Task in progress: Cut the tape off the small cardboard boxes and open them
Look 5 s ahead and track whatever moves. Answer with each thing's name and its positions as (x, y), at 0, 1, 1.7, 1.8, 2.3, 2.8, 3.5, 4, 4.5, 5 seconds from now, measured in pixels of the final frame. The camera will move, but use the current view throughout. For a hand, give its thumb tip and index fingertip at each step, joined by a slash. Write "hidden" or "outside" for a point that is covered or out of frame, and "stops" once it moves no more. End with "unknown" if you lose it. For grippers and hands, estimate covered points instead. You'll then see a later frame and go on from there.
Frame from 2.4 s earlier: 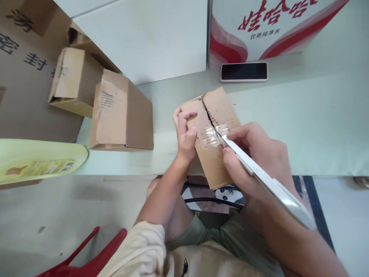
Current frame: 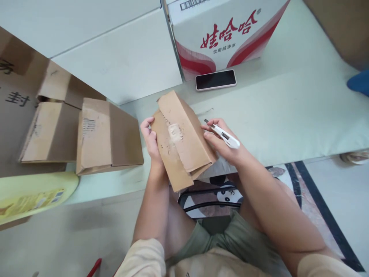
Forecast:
white utility knife: (223, 135) (264, 123) (261, 123) (251, 128) (255, 130) (268, 128) (279, 129) (270, 128) (261, 123) (265, 122)
small taped cardboard box: (182, 140) (206, 111) (204, 105) (204, 105) (207, 105) (207, 110) (207, 119) (193, 130) (180, 111) (179, 112)
right hand: (204, 133)/(209, 127) (244, 113)/(257, 102) (240, 113)/(254, 105) (232, 116)/(241, 113) (234, 116)/(246, 114) (248, 114)/(258, 115) (254, 115)/(260, 117) (246, 111)/(253, 116) (244, 111)/(257, 106) (246, 104)/(244, 111)

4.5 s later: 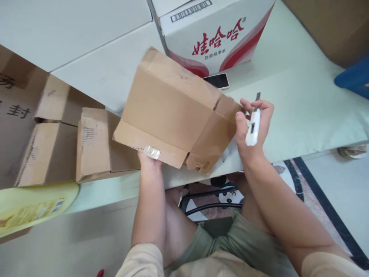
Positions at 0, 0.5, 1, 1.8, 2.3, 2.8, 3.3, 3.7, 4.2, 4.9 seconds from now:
white utility knife: (254, 123) (258, 122) (250, 128) stops
small taped cardboard box: (176, 115) (174, 116) (179, 111) (185, 110) (186, 112) (185, 115) (184, 118) stops
left hand: (135, 131)/(155, 128) (127, 131)/(149, 119) (127, 128)/(153, 118) (135, 128)/(142, 119) (136, 129)/(143, 120) (136, 129)/(143, 120) (136, 130)/(142, 120) stops
right hand: (236, 112)/(249, 107) (238, 105)/(237, 112) (222, 117)/(223, 125) (226, 114)/(224, 120) (227, 113)/(224, 120) (225, 113)/(224, 120) (226, 114)/(222, 119) stops

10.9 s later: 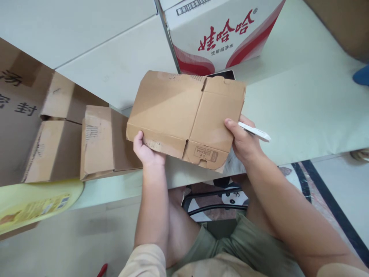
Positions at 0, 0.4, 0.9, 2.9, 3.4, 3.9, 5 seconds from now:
white utility knife: (254, 131) (254, 132) (261, 134) (273, 135) (276, 132) (285, 132) (302, 131)
small taped cardboard box: (186, 119) (186, 117) (186, 118) (183, 77) (250, 58) (272, 44) (255, 66)
left hand: (140, 131)/(141, 120) (139, 131)/(141, 120) (137, 130)/(142, 121) (136, 127)/(159, 140) (194, 154)/(184, 156) (196, 160)/(189, 160) (197, 162)/(187, 164)
right hand: (224, 119)/(221, 117) (225, 118)/(222, 118) (227, 118)/(225, 122) (241, 109)/(238, 119) (259, 103)/(258, 116) (273, 104)/(274, 115) (280, 99)/(278, 113)

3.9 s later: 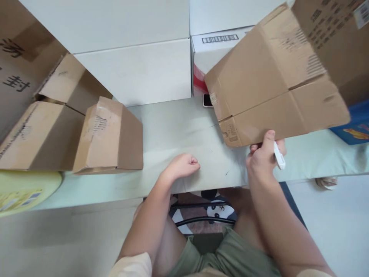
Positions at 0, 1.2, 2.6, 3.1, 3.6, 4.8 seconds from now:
white utility knife: (278, 155) (290, 156) (253, 114) (117, 162) (225, 194) (220, 178)
small taped cardboard box: (274, 85) (261, 96) (289, 63) stops
small taped cardboard box: (110, 138) (110, 138) (110, 138) (118, 139) (179, 157) (180, 169)
left hand: (195, 168)/(189, 167) (197, 170)/(189, 171) (204, 171)/(203, 177) unknown
right hand: (270, 129)/(270, 139) (276, 127)/(273, 138) (229, 113)/(231, 111) (98, 165)/(108, 166) (200, 185)/(224, 183) (197, 180)/(204, 173)

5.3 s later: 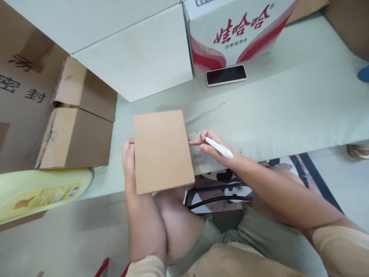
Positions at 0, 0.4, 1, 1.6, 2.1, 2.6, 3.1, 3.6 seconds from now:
white utility knife: (217, 146) (248, 133) (239, 138) (232, 142) (247, 142) (237, 142) (236, 143) (244, 141)
small taped cardboard box: (163, 151) (195, 135) (207, 133) (206, 135) (207, 134) (206, 134) stops
left hand: (137, 146)/(142, 148) (182, 136)/(180, 130) (178, 127)/(177, 116) stops
right hand: (196, 147)/(202, 143) (208, 135)/(214, 127) unknown

